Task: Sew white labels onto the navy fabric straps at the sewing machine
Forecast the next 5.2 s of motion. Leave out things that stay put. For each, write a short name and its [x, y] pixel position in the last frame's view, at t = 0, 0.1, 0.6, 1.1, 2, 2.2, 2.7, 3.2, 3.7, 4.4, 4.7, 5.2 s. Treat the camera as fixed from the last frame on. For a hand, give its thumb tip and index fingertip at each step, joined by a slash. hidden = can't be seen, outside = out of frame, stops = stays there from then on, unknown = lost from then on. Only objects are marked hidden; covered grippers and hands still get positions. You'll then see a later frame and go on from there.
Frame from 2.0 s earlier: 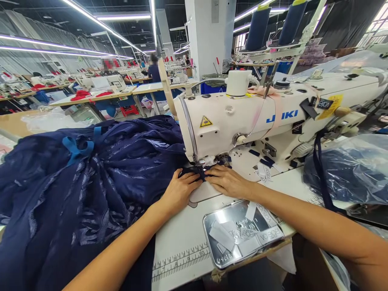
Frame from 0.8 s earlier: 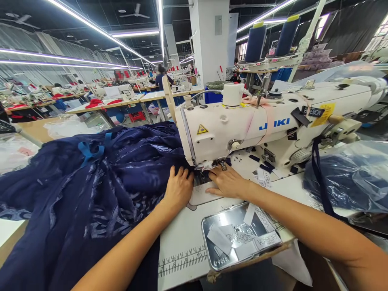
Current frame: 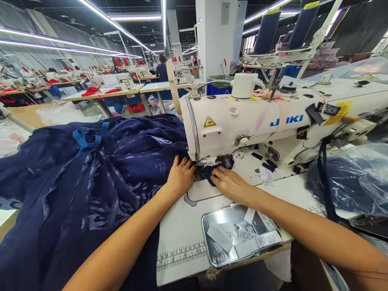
bundle of navy garments: [97, 184] [97, 184] [97, 184] [97, 184] [75, 216] [21, 236] [53, 198] [88, 197] stops
navy fabric strap: [204, 171] [203, 172] [201, 172] [187, 165] [154, 174] [154, 174] [168, 151] hidden hidden hidden hidden hidden
navy fabric strap: hidden hidden hidden hidden hidden hidden hidden [170, 249] [182, 221] [215, 190] [185, 187] [197, 194]
left hand: [193, 173]/[196, 169] [194, 173]/[196, 169] [194, 170]/[196, 167] [186, 177]/[187, 180] [124, 233]/[130, 239] outside [153, 200]/[162, 198] [143, 248]/[182, 228] [166, 216]/[187, 205] [221, 188]/[214, 194] [185, 181]/[186, 181] [204, 189]/[202, 190]
right hand: [218, 181]/[213, 181] [218, 181]/[213, 181] [216, 180]/[211, 179] [223, 171]/[216, 168] [167, 212]/[163, 190] [146, 202]/[158, 178] [143, 159]/[153, 149] [203, 195]/[197, 181] [239, 235]/[229, 230] [229, 243]/[230, 244] [235, 247]/[225, 240] [229, 228]/[229, 238]

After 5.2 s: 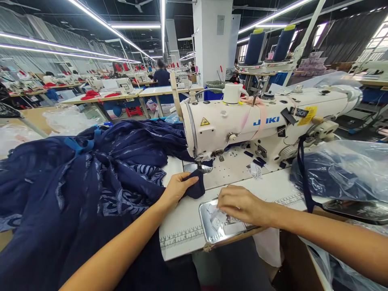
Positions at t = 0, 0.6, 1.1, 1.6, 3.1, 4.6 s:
navy fabric strap: [195, 184] [201, 189] [201, 189] [193, 166] [200, 178] [200, 172]
white label: [218, 209] [200, 183] [200, 183] [191, 165] hidden hidden
left hand: [201, 178]/[199, 180] [206, 180]/[204, 184] [206, 181]/[205, 182] [192, 170]/[194, 171] [199, 182]/[201, 182] [203, 183]/[203, 184]
right hand: [221, 207]/[221, 216] [205, 174]/[206, 179] [204, 175]/[204, 178] [232, 150]/[229, 150] [205, 175]/[207, 180] [212, 171]/[202, 172]

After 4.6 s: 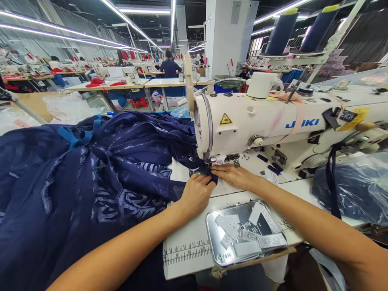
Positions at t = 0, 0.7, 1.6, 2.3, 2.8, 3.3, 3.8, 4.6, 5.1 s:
left hand: [210, 188]/[211, 188] [211, 181]/[213, 182] [194, 176]/[199, 169] [204, 179]/[206, 180] [195, 184]/[208, 181] [194, 183]/[209, 179] [195, 175]/[207, 173] [198, 170]/[200, 167] [199, 169]/[201, 165]
right hand: [221, 175]/[209, 174] [220, 171]/[209, 170] [214, 180]/[207, 176] [217, 180]/[210, 181] [216, 183]/[211, 181] [215, 183]/[210, 180] [213, 185]/[209, 171] [221, 184]/[220, 177] [218, 185]/[218, 180]

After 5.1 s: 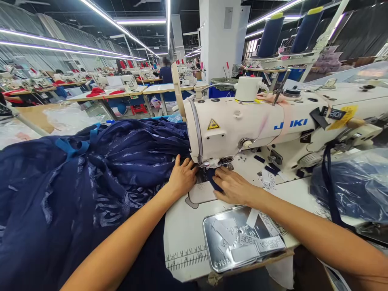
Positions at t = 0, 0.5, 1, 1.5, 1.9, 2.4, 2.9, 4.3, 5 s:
navy fabric strap: [206, 174] [205, 174] [188, 162] [173, 177] hidden hidden hidden hidden hidden
navy fabric strap: hidden hidden hidden hidden [168, 260] outside [213, 201] [188, 207] [204, 187]
white label: hidden hidden hidden hidden hidden [217, 224] [243, 201] [186, 186] [203, 184]
left hand: [196, 174]/[198, 170] [196, 170]/[198, 168] [185, 177]/[187, 178] [118, 222]/[138, 208] [160, 230]/[174, 222] [179, 287]/outside [220, 186]/[219, 190] [191, 184]/[189, 188] [204, 191]/[201, 194]
right hand: [215, 189]/[216, 184] [208, 190]/[212, 180] [221, 176]/[216, 169] [221, 179]/[216, 173] [239, 209]/[242, 213] [216, 227]/[219, 224] [244, 199]/[245, 204] [226, 172]/[223, 174] [241, 167]/[231, 168]

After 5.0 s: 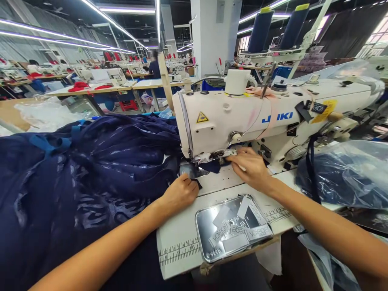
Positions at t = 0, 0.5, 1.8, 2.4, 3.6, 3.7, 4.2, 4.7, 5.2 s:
navy fabric strap: [195, 183] [198, 182] [199, 180] [198, 176] [198, 173] [197, 172] [189, 170] [193, 171] [196, 170]
left hand: [195, 187]/[193, 190] [193, 189]/[190, 194] [195, 187]/[195, 191] [198, 188]/[199, 191] [200, 182]/[202, 182] [202, 186]/[204, 181] [176, 171]/[183, 167] [193, 178]/[194, 180] [196, 178]/[193, 183]
right hand: [231, 161]/[221, 162] [204, 182]/[204, 180] [206, 187]/[198, 188] [209, 176]/[199, 174] [210, 171]/[199, 170] [210, 171]/[199, 170] [203, 183]/[197, 178] [204, 180]/[197, 182] [205, 180]/[198, 182]

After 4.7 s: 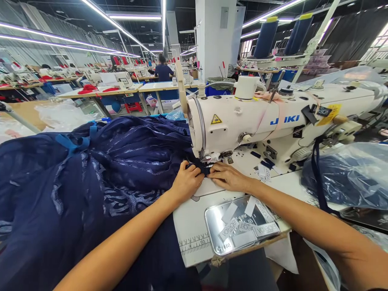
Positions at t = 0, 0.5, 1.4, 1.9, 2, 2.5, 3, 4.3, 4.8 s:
left hand: [202, 176]/[203, 178] [205, 176]/[202, 181] [191, 176]/[197, 174] [193, 184]/[205, 177] [194, 184]/[205, 177] [192, 177]/[203, 171] [196, 175]/[197, 168] [198, 166]/[200, 160] [196, 165]/[197, 162]
right hand: [213, 178]/[206, 180] [214, 178]/[207, 180] [214, 179]/[208, 180] [214, 180]/[207, 179] [214, 180]/[207, 179] [213, 179]/[206, 172] [210, 180]/[210, 167] [210, 178]/[211, 178] [217, 172]/[214, 170]

